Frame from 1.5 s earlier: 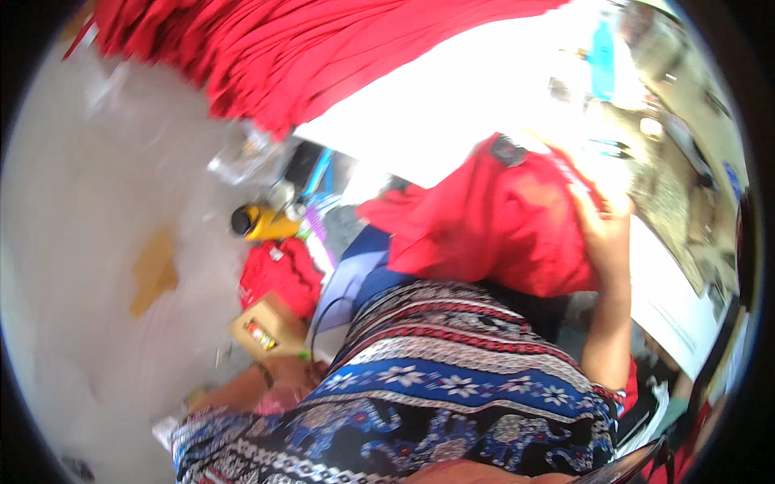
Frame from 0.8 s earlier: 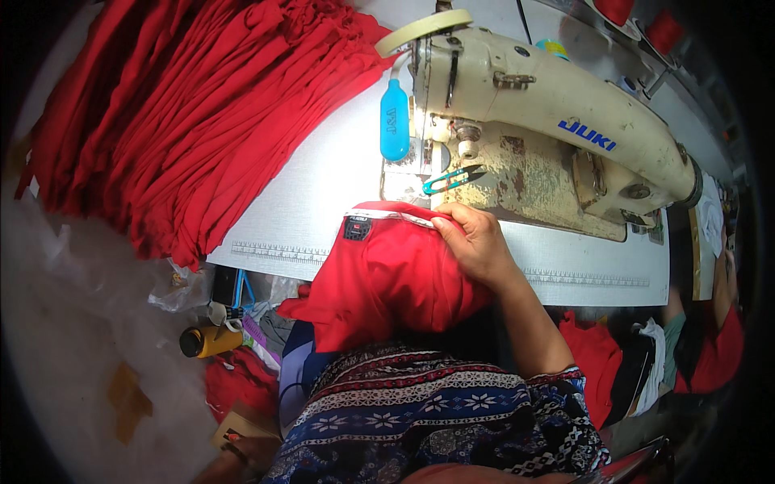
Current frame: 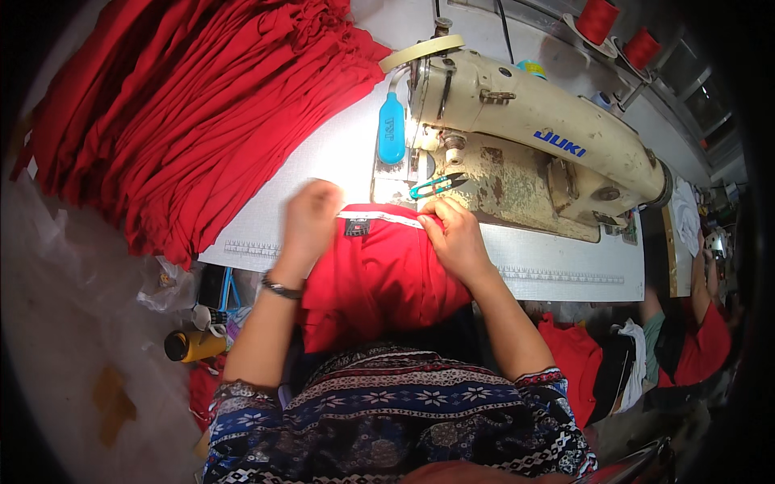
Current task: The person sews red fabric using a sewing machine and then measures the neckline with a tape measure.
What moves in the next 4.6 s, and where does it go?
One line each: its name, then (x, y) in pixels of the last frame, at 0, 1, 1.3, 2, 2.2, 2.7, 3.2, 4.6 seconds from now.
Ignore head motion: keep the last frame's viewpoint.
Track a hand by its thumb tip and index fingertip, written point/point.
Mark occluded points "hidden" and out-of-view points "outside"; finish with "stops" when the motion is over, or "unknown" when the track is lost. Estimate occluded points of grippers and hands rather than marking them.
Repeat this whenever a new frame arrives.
red T-shirt with white neck tape: (381, 276) (497, 474) (473, 467) outside (422, 310) (393, 269) (392, 267) (397, 271)
teal thread snips: (436, 185) (436, 185) (436, 185) (436, 185) (436, 185) (436, 185) (436, 185) (427, 215)
left hand: (334, 194)/(333, 196) (393, 295)/(378, 270) (368, 278)/(299, 282) (168, 231)/(158, 194) (320, 173)/(290, 144) (339, 262)/(324, 196) (338, 241)/(324, 192) (416, 228)/(420, 210)

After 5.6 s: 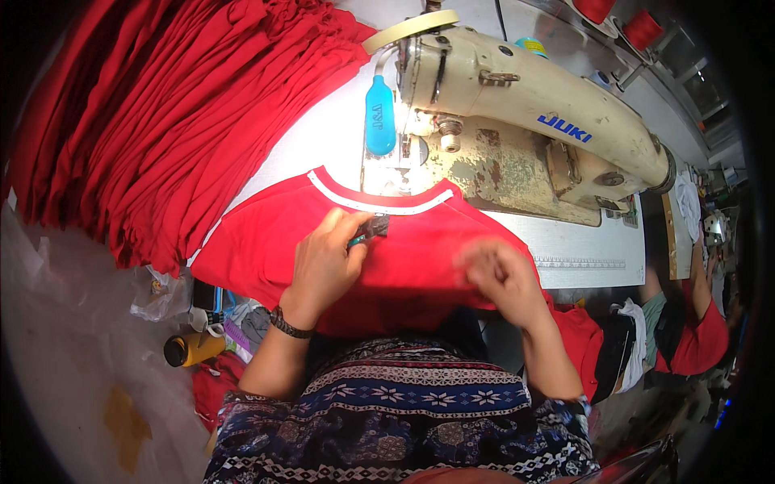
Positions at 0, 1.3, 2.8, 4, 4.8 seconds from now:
red T-shirt with white neck tape: (387, 264) (387, 264) (387, 264) (361, 278) (418, 402)
teal thread snips: (360, 238) (336, 101) stops
left hand: (359, 238)/(364, 214) (249, 373)/(256, 379) (284, 306)/(276, 300) (408, 298)/(420, 250) (173, 306)/(178, 257)
right hand: (476, 267)/(471, 250) (379, 270)/(384, 223) (426, 235)/(431, 210) (447, 290)/(433, 256) (627, 320)/(632, 284)

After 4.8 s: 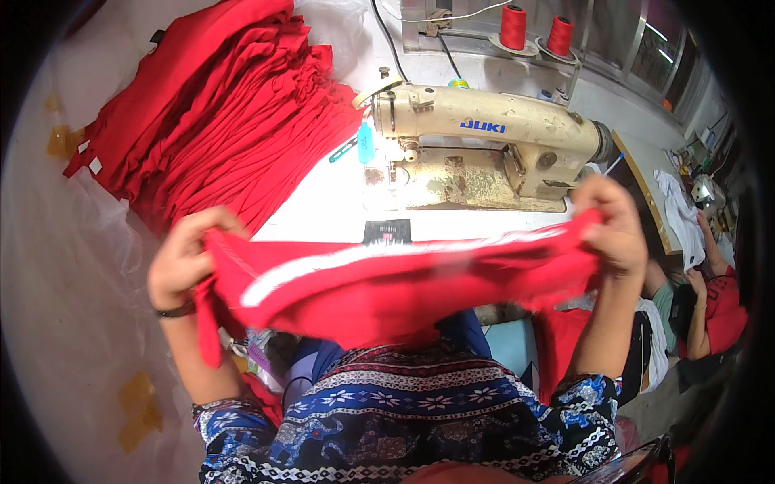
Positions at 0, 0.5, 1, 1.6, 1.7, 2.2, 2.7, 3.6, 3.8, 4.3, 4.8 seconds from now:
red T-shirt with white neck tape: (394, 288) (393, 256) (402, 255) (388, 254) (393, 249) (391, 252) (403, 245) (403, 245) (403, 245) (402, 251) (402, 252)
left hand: (226, 250)/(237, 220) (395, 191)/(377, 168) (382, 174)/(381, 170) (356, 244)/(346, 208) (351, 217)/(338, 185) (386, 256)/(352, 207) (363, 247)/(337, 208) (353, 249)/(350, 221) (353, 248)/(350, 220) (355, 235)/(353, 213) (330, 162)/(331, 159)
right hand: (562, 226)/(560, 204) (418, 241)/(421, 219) (411, 204)/(407, 192) (430, 188)/(425, 179) (430, 184)/(426, 175) (396, 239)/(403, 230) (511, 350)/(509, 349) (491, 186)/(494, 185) (453, 202)/(458, 189) (447, 195)/(448, 197) (452, 185)/(450, 187)

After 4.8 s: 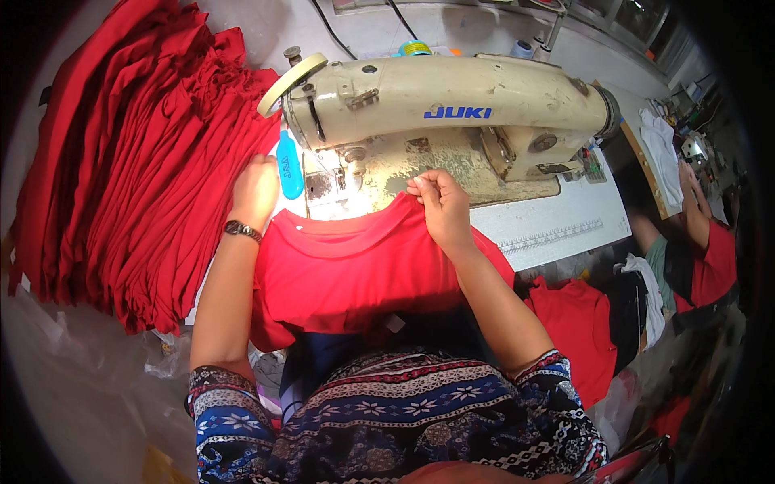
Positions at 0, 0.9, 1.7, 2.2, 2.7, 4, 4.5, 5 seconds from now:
red T-shirt with white neck tape: (369, 272) (393, 278) (386, 267) (352, 276) (361, 278) (354, 279) (340, 278) (355, 280)
left hand: (267, 172)/(268, 166) (403, 220)/(406, 203) (378, 206)/(387, 166) (304, 266)/(294, 237) (310, 277)/(292, 242) (292, 267)/(301, 251) (278, 232)/(275, 228) (296, 229)/(295, 222)
right hand: (418, 180)/(415, 180) (416, 180)/(412, 177) (447, 168)/(446, 166) (381, 242)/(380, 229) (408, 270)/(403, 263) (329, 250)/(318, 226) (328, 259)/(318, 237) (378, 252)/(370, 239)

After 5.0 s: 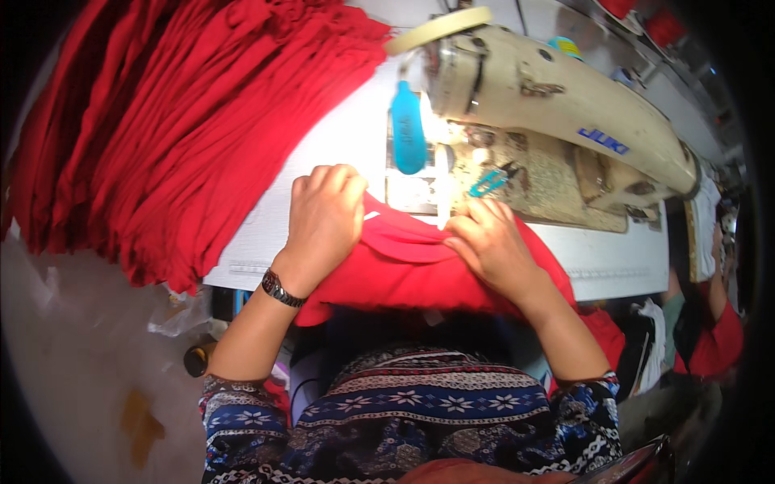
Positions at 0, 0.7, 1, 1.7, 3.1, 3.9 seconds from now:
red T-shirt with white neck tape: (418, 269) (452, 275) (449, 275) (459, 268) (429, 255) (546, 358)
left hand: (364, 197)/(364, 189) (460, 238)/(457, 229) (463, 229)/(461, 221) (436, 195)/(436, 194) (345, 322)/(336, 299) (219, 294)/(195, 218)
right hand: (451, 244)/(447, 228) (483, 267)/(488, 239) (489, 268)/(485, 248) (511, 230)/(518, 213) (486, 354)/(477, 352) (650, 336)/(655, 311)

